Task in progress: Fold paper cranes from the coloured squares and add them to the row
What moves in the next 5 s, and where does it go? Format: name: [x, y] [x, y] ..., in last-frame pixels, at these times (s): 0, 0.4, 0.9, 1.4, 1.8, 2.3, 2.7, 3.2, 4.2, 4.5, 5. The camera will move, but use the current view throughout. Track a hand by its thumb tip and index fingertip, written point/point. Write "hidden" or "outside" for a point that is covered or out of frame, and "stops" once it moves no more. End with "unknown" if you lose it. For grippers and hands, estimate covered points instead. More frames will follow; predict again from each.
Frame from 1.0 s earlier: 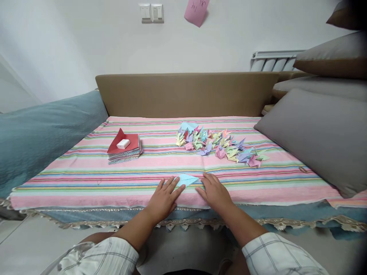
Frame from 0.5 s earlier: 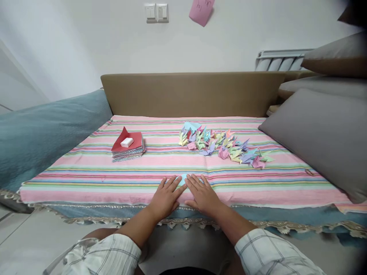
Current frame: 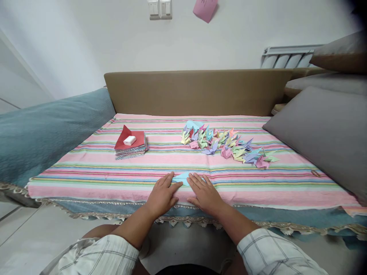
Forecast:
light blue folded paper: [185, 179] [185, 178] [190, 179] [194, 179] [194, 178] [189, 179] stops
left hand: [174, 198]/[182, 183] [171, 191]/[172, 181] [193, 191]/[191, 170] [193, 195]/[193, 176] [193, 195]/[193, 177] [186, 189]/[188, 172] [186, 186]/[187, 182] [186, 182]/[187, 180] [185, 181]/[182, 184] stops
right hand: [188, 199]/[186, 179] [188, 198]/[186, 179] [187, 199]/[186, 178] [196, 196]/[196, 180] [198, 189]/[200, 176] [193, 187]/[191, 177] [193, 183]/[191, 182] [191, 184]/[190, 182] [190, 180]/[192, 183] [190, 181]/[193, 183] [194, 180]/[192, 177]

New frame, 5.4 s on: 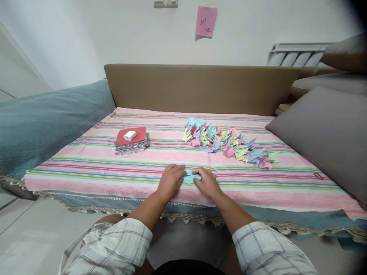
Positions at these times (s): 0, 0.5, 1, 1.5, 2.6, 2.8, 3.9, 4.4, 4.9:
left hand: [183, 178]/[187, 175] [190, 187]/[192, 182] [184, 182]/[191, 179] [190, 186]/[191, 179] [186, 179]/[189, 177] [186, 179]/[189, 177] [187, 177]/[186, 178] [186, 177]/[184, 180] [186, 177]/[187, 171]

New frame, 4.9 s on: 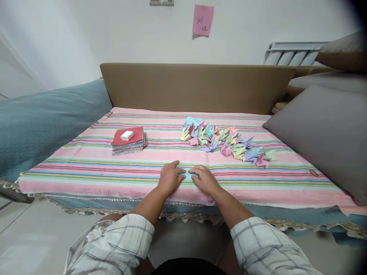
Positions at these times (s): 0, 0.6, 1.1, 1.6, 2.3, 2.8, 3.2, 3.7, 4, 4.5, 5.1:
left hand: [184, 176]/[185, 171] [181, 175]/[186, 168] [188, 183]/[190, 179] [188, 174]/[188, 175] [186, 177]/[187, 175] [185, 173]/[184, 164] [187, 180]/[189, 175] [187, 181]/[187, 178] [187, 179]/[187, 178] [186, 176]/[183, 177] [185, 175]/[182, 177]
right hand: [193, 176]/[187, 172] [195, 176]/[187, 172] [195, 177]/[189, 174] [191, 176]/[189, 175] [191, 173]/[190, 175] [190, 170]/[192, 174] [190, 170]/[192, 171] [196, 177]/[190, 176] [193, 179]/[191, 176] stops

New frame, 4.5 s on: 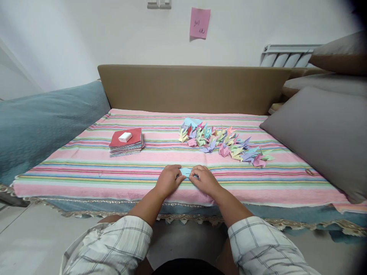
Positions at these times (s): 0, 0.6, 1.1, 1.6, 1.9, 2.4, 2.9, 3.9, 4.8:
left hand: [184, 177]/[181, 178] [183, 176]/[181, 178] [179, 175]/[182, 174] [181, 177]/[185, 176] [188, 180]/[186, 174] [183, 178]/[189, 176] [184, 178]/[185, 176] [183, 175]/[180, 179] [183, 178]/[186, 178]
right hand: [190, 177]/[190, 178] [190, 175]/[191, 177] [192, 175]/[188, 172] [189, 177]/[187, 179] [193, 178]/[187, 179] [191, 180]/[187, 177] [188, 177]/[188, 178] [189, 174]/[189, 174] [191, 174]/[185, 171]

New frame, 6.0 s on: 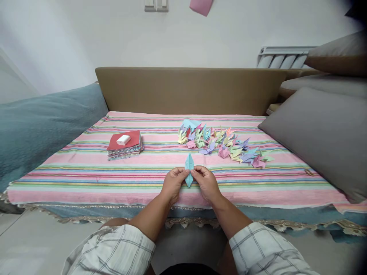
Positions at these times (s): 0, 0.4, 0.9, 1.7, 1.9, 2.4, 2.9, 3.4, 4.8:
left hand: [190, 170]/[187, 173] [191, 173]/[190, 174] [190, 171]/[186, 175] [194, 177]/[195, 172] [192, 174]/[195, 174] [190, 174]/[192, 175] [191, 177]/[191, 177] [190, 175]/[190, 173] [191, 175]/[187, 175]

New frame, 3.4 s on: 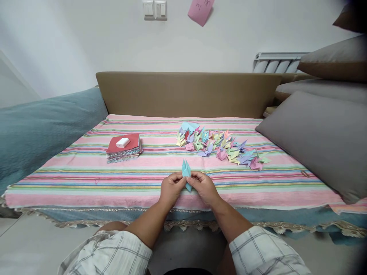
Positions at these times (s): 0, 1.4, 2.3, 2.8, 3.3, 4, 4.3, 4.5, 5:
light blue folded paper: [186, 175] [189, 176] [188, 181] [187, 182] [187, 182] [189, 187] [190, 186] [190, 188] [191, 190]
left hand: [188, 178]/[189, 176] [189, 177]/[186, 177] [189, 177]/[187, 176] [190, 179]/[186, 177] [190, 177]/[184, 177] [194, 184]/[185, 176] [193, 185]/[188, 178] [194, 187]/[188, 179] [196, 188]/[186, 179]
right hand: [188, 179]/[185, 175] [193, 175]/[193, 178] [189, 178]/[189, 176] [189, 179]/[188, 176] [188, 180]/[190, 178] [191, 176]/[191, 180] [192, 175]/[195, 181] [192, 174]/[193, 178] [189, 176]/[191, 182]

